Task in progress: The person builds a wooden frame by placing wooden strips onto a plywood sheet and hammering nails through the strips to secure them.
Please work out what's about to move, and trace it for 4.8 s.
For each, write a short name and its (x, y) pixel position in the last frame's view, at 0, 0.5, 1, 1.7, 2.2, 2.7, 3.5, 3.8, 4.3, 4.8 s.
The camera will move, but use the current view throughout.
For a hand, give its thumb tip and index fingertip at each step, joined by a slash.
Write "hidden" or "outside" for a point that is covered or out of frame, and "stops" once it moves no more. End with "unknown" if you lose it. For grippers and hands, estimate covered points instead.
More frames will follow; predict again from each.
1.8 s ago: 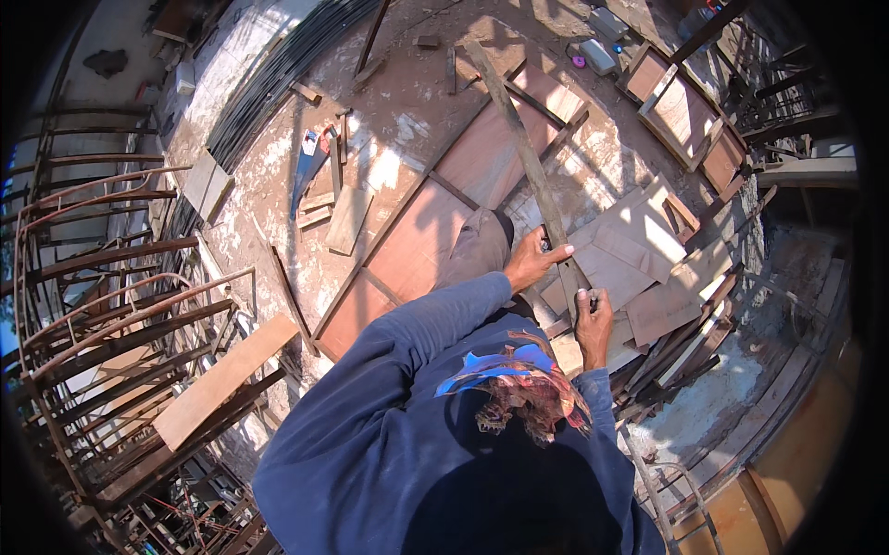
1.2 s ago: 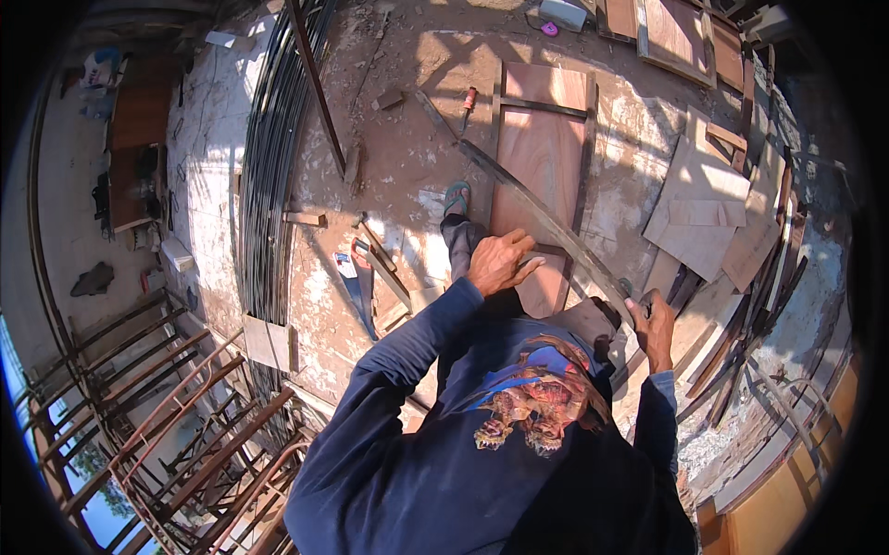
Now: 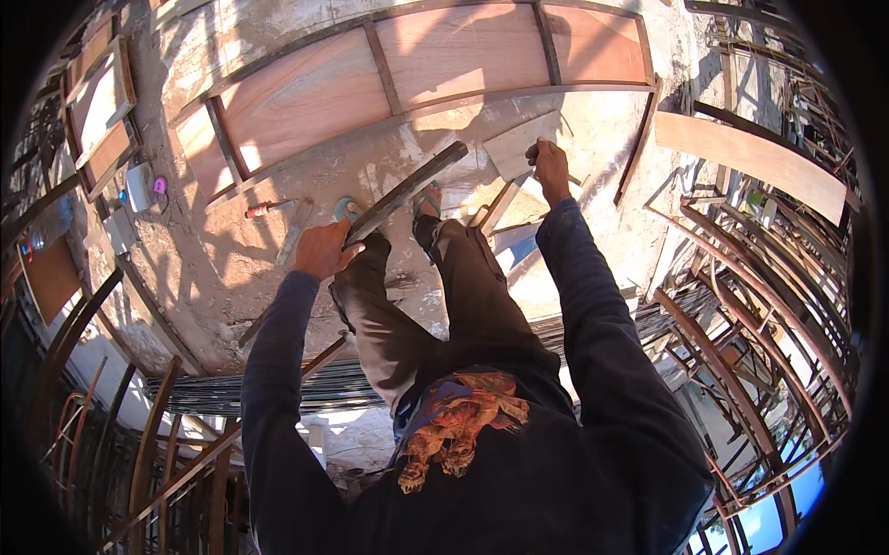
dark weathered wooden strip: (364, 226) (375, 159) (392, 143) (382, 151) (379, 153) stops
ball-peen hammer with wooden handle: (476, 219) (470, 228) (466, 234) (505, 204) (465, 186) (463, 174) (465, 156) (480, 158) (455, 154) (466, 163)
left hand: (361, 248)/(345, 232) (376, 169)/(369, 157) (397, 149)/(391, 140) (390, 156)/(388, 147) (388, 160)/(386, 148) (413, 149)/(404, 143) (414, 144)/(406, 144) (415, 144)/(408, 144) (415, 144)/(407, 142) (407, 159)/(400, 149)
right hand: (535, 136)/(523, 150) (453, 174)/(456, 172) (460, 233)/(467, 232) (490, 201)/(496, 197) (464, 211)/(465, 198) (480, 194)/(475, 187) (464, 160)/(471, 163) (467, 160)/(473, 164) (451, 162)/(460, 166) (464, 172)/(472, 168)

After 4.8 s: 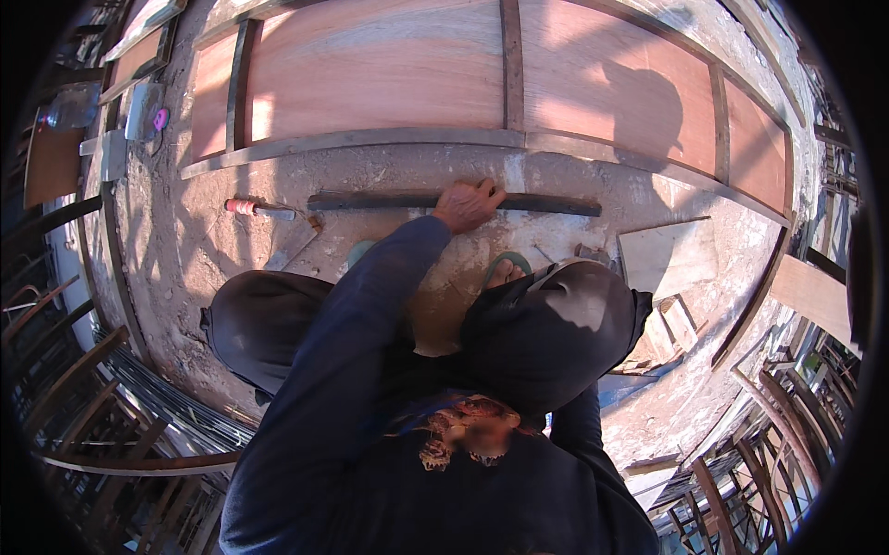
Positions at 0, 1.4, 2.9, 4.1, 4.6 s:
dark weathered wooden strip: (456, 200) (496, 131) (499, 130) (500, 134) (525, 137)
ball-peen hammer with wooden handle: (589, 258) hidden hidden (576, 225) (574, 274)
single steel nail: hidden hidden (541, 189) (464, 117) (569, 123)
left hand: (500, 216)/(495, 196) (428, 138)/(436, 122) (489, 190)/(494, 178) (483, 126)/(477, 119) (576, 131)/(573, 121)
right hand: (585, 271)/(597, 269) (584, 157)/(591, 133) (543, 197)/(547, 186) (563, 213)/(568, 209) (574, 309)/(577, 307)

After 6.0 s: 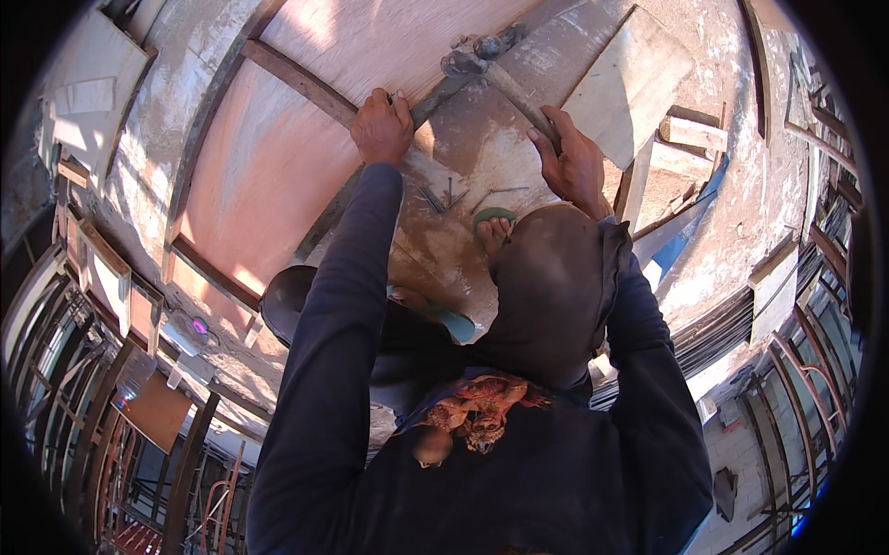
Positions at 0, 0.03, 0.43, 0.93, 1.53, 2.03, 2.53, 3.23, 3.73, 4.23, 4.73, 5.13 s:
dark weathered wooden strip: (382, 143) (382, 142) (385, 138) (387, 125) (412, 121) (412, 118) (418, 119) (416, 114) (424, 116) (411, 118) (409, 117) (400, 119)
ball-peen hammer with wooden handle: (517, 97) (517, 98) (577, 156) (586, 188) (551, 111) (573, 132) (558, 128) (539, 116) (550, 123) (527, 103) (532, 107) (576, 142)
single steel nail: (390, 99) (387, 99) (390, 94) (387, 86) (438, 63) (464, 63) (463, 63) (458, 57) (472, 64) stops
left hand: (403, 93)/(391, 104) (402, 93)/(389, 104) (398, 90)/(381, 101) (397, 80)/(378, 88) (441, 64)/(441, 56) (466, 56)/(466, 54) (459, 58)/(459, 57) (459, 53)/(453, 49) (464, 60)/(467, 58) (469, 69)/(470, 61) (468, 67)/(469, 53) (466, 86)/(441, 67)
right hand: (537, 132)/(547, 111) (537, 132)/(547, 111) (578, 185)/(593, 165) (580, 216)/(591, 207) (550, 138)/(563, 129) (569, 159)/(576, 155) (553, 158)/(566, 147) (534, 136)/(544, 134) (545, 155)/(554, 144) (537, 145)/(549, 123) (539, 146)/(553, 132) (565, 165)/(577, 160)

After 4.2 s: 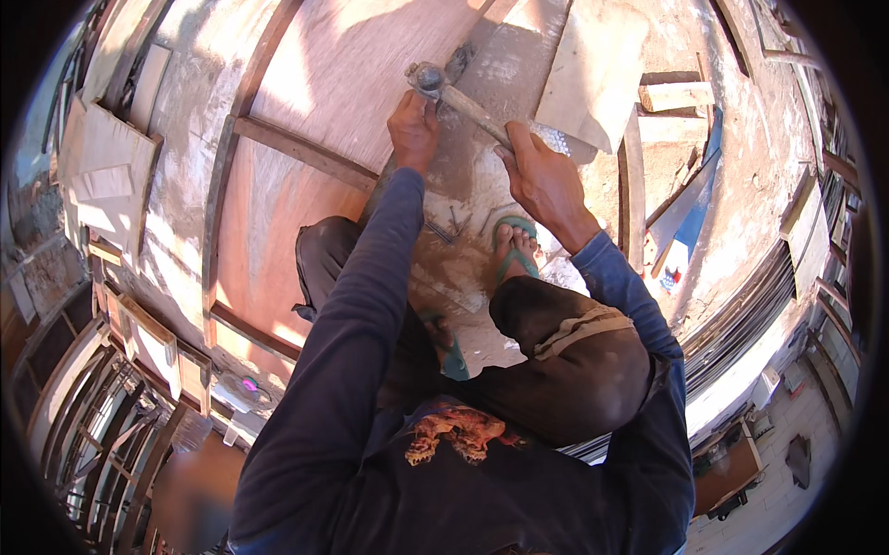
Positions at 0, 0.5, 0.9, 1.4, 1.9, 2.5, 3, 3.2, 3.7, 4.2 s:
dark weathered wooden strip: (394, 162) (393, 162) (390, 165) (391, 157) (401, 173) (405, 166) (411, 166) (406, 168) (405, 167) (413, 159)
ball-peen hammer with wooden handle: (483, 118) (491, 121) (547, 140) (535, 128) (539, 116) (490, 129) (524, 99) (560, 78) (612, 63) (543, 97)
left hand: (432, 103)/(431, 94) (432, 100)/(428, 87) (438, 118)/(412, 107) (401, 115)/(399, 124) (412, 119)/(411, 130) stops
right hand: (505, 155)/(511, 130) (509, 156)/(519, 138) (541, 167)/(554, 158) (539, 157)/(552, 147) (522, 136)/(534, 117) (509, 156)/(523, 138) (528, 126)/(542, 124) (541, 111)/(556, 112) (548, 103)/(564, 101) (539, 123)/(556, 124)

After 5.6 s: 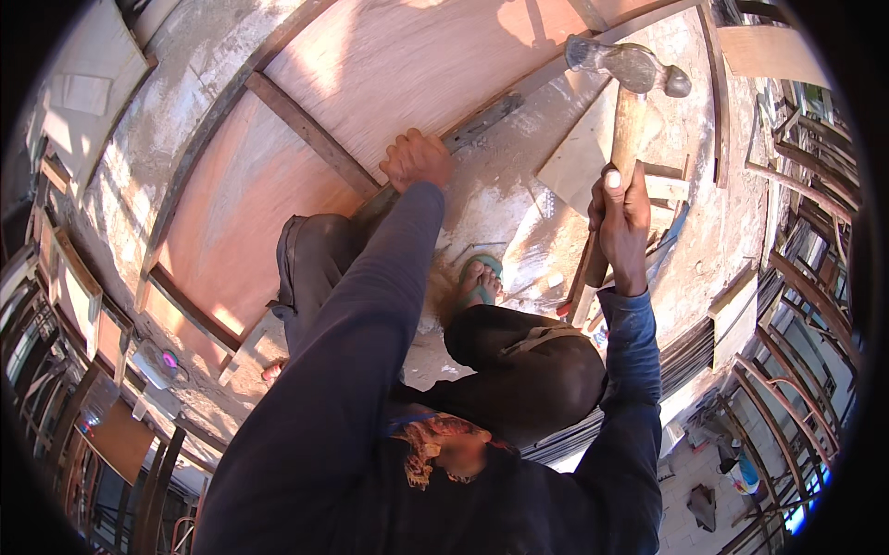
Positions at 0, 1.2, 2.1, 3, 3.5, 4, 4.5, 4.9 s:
ball-peen hammer with wooden handle: (625, 144) (540, 158) (586, 174) (571, 177) (548, 177) (555, 166) (555, 172) (509, 173)
left hand: (431, 137)/(421, 144) (417, 134)/(406, 144) (418, 146)/(410, 160) (423, 147)/(417, 160) (423, 138)/(415, 150) (420, 148)/(412, 159) (411, 144)/(404, 153) (416, 138)/(395, 141)
right hand: (613, 168)/(601, 175) (541, 179)/(542, 184) (558, 192)/(567, 190) (558, 199)/(568, 203) (558, 192)/(570, 199) (552, 196)/(566, 200) (547, 200)/(557, 208) (506, 196)/(514, 203)

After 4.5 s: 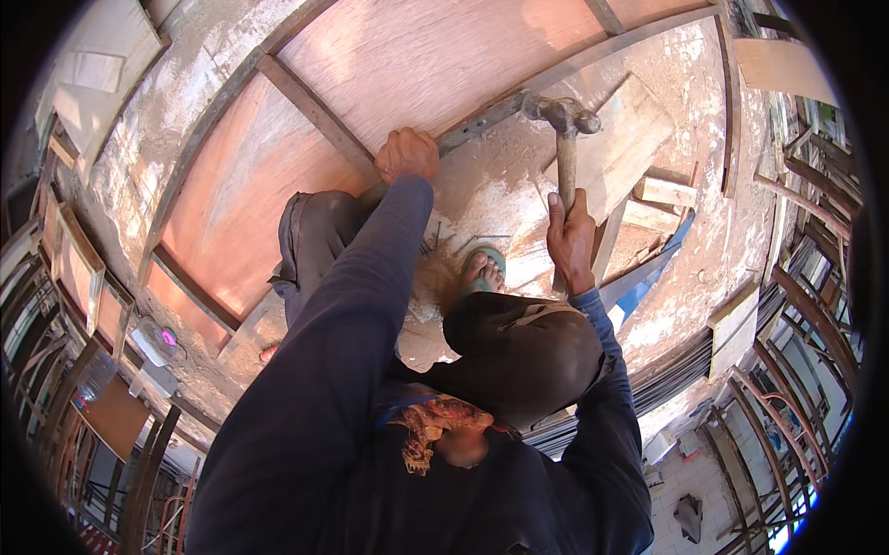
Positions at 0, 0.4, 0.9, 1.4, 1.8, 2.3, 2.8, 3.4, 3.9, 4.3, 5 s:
dark weathered wooden strip: (408, 164) (407, 156) (389, 168) (402, 162) (412, 168) (417, 165) (417, 165) (407, 166) (409, 167) (409, 167) (420, 167)
ball-peen hammer with wooden handle: (567, 169) (521, 167) (511, 163) (538, 176) (536, 165) (546, 174) (553, 166) (690, 171) (731, 189) (710, 166) (539, 178)
left hand: (425, 130)/(417, 139) (430, 125)/(409, 127) (410, 166)/(398, 148) (431, 146)/(411, 144) (426, 136)/(416, 146) (430, 139)/(420, 147) (431, 138)/(423, 148) (422, 140)/(413, 151) (420, 140)/(411, 152) (418, 141)/(412, 152) (427, 134)/(421, 144)
right hand: (557, 196)/(566, 205) (516, 189)/(524, 197) (506, 185)/(509, 191) (533, 202)/(537, 208) (536, 195)/(550, 196) (557, 200)/(567, 206) (555, 185)/(569, 191) (648, 189)/(639, 192) (672, 187)/(653, 179) (657, 176)/(641, 183) (544, 189)/(558, 197)

